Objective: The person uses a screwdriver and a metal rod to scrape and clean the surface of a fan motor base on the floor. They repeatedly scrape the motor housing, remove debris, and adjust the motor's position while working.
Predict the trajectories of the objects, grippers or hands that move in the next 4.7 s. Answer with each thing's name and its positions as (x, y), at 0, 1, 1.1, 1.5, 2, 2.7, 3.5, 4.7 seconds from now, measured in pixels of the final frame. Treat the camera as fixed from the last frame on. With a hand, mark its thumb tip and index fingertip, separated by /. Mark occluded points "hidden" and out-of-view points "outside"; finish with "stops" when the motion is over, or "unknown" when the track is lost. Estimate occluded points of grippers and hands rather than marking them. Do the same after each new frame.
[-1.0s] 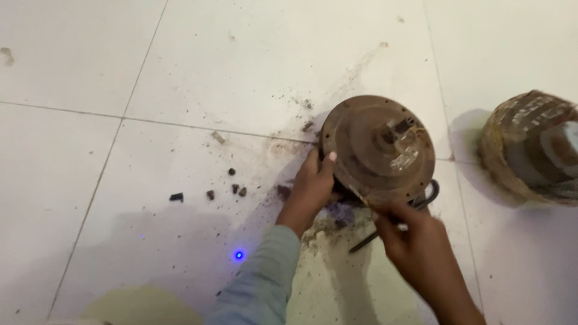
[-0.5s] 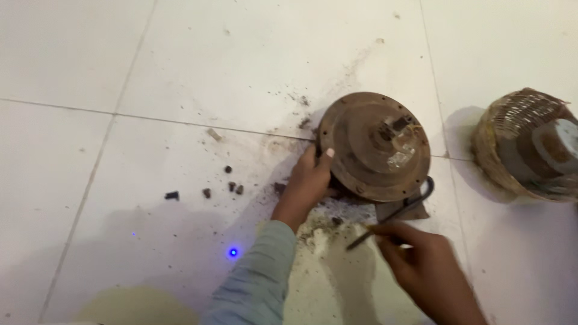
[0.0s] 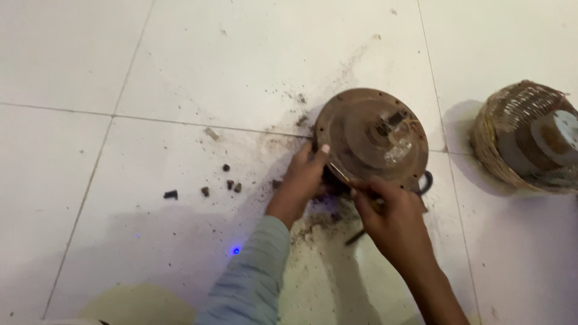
round rusty fan motor housing: (371, 143) (371, 143) (370, 143) (371, 142) (367, 142) (369, 142) (363, 141) (348, 149)
small yellow-handled screwdriver: (355, 187) (384, 212) (389, 209) (390, 202) (385, 203) (390, 203) (378, 196) (432, 155)
left hand: (325, 147)/(319, 143) (324, 146)/(319, 145) (324, 145)/(319, 145) (324, 146)/(318, 143) (321, 143)/(316, 143) (324, 145)/(316, 143) (317, 142)/(314, 144) (283, 97)/(299, 128)
right hand: (361, 200)/(360, 190) (390, 226)/(393, 215) (391, 223)/(394, 214) (387, 208)/(388, 199) (381, 206)/(379, 197) (391, 214)/(394, 205) (367, 205)/(364, 194) (437, 141)/(413, 143)

